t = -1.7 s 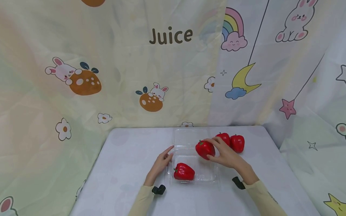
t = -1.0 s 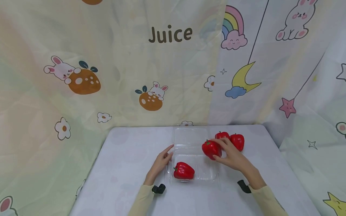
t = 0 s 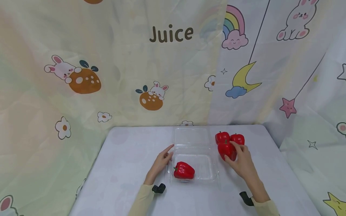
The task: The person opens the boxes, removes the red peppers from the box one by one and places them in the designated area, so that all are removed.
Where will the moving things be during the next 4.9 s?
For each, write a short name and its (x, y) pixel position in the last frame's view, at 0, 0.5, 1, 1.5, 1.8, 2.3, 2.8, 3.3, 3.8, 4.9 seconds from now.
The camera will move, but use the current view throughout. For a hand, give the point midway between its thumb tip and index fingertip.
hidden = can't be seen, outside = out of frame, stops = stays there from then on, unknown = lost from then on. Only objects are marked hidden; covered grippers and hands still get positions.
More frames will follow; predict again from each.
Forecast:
right hand: (230, 153) (230, 156) (231, 157) (230, 155) (230, 155) (229, 155) (229, 155) (229, 154) (227, 154) (215, 154)

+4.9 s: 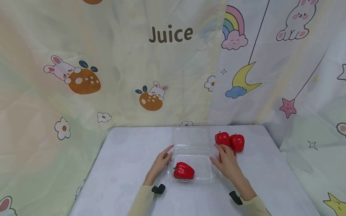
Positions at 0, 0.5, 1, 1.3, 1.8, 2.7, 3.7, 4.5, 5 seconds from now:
right hand: (215, 154) (210, 154) (202, 156) (197, 158) (190, 163) (182, 175) (182, 174) (182, 173) (183, 171)

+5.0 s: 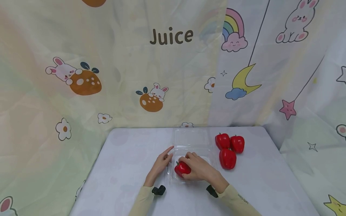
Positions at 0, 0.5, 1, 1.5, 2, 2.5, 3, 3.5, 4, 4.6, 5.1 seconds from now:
red bell pepper: (184, 169) (185, 168) (187, 168) (189, 167) (192, 167) (195, 167) (198, 167) (202, 166) (205, 165) (210, 164) (216, 163)
right hand: (183, 172) (185, 172) (187, 171) (189, 170) (192, 170) (195, 170) (198, 170) (202, 168) (206, 166) (211, 166) unknown

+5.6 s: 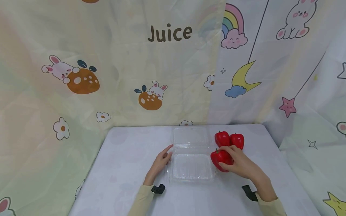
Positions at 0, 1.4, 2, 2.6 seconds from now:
red bell pepper: (222, 160) (243, 156) (247, 156) (245, 158)
right hand: (222, 161) (244, 155) (249, 155) (247, 156)

